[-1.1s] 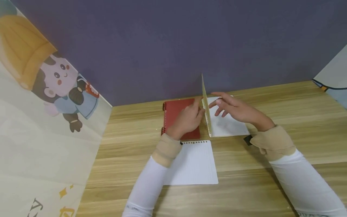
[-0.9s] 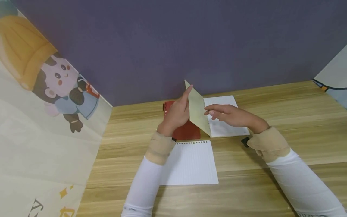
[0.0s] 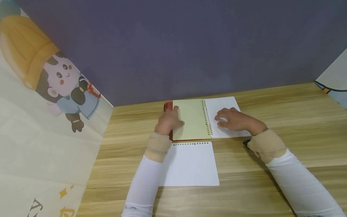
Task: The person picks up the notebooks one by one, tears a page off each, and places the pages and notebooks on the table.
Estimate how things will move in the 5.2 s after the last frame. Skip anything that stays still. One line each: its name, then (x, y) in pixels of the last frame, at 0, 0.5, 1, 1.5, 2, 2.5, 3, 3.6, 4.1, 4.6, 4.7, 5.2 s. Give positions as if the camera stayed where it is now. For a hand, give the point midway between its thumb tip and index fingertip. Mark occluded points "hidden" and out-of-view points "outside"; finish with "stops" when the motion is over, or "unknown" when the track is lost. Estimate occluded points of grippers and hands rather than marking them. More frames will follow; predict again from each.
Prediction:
yellow spiral notebook: (208, 119) (208, 119) (207, 120) (208, 113) (208, 110) hidden hidden hidden hidden (208, 114) hidden hidden
white lined notebook page: (226, 117) (226, 117) (226, 117) (226, 117) (226, 117) (226, 117) (226, 117) (224, 111) (226, 110) stops
left hand: (182, 115) (205, 120) (206, 121) unknown
right hand: (219, 122) (218, 123) (219, 122) (229, 98) (213, 95) (210, 98) (210, 98) (214, 97) (216, 97) (223, 95) (227, 92) (235, 99)

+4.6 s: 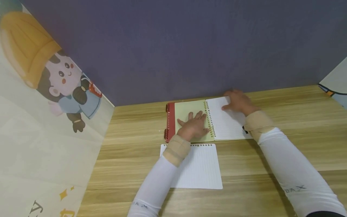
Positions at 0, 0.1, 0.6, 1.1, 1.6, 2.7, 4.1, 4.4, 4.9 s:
right hand: (226, 101) (231, 98) (239, 106) (239, 115) (243, 119) (241, 123) stops

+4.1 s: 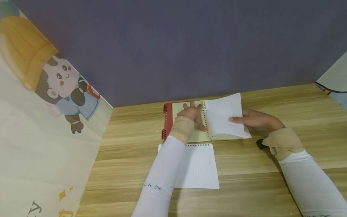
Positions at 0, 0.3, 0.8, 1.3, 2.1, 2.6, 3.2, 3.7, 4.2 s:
white lined notebook page: (225, 117) (227, 117) (228, 117) (228, 118) (229, 121) (231, 124) (232, 123) (233, 123) (236, 122)
right hand: (234, 121) (235, 119) (235, 119) (235, 125) (238, 125) (240, 128) (241, 126) (243, 125) (245, 123)

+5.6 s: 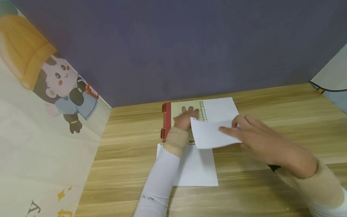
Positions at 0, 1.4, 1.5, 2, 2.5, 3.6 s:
white lined notebook page: (218, 134) (228, 161) stops
left hand: (203, 118) (203, 120) (203, 120) (205, 122) (209, 131) (207, 133)
right hand: (233, 135) (227, 151) (227, 144) (226, 122) stops

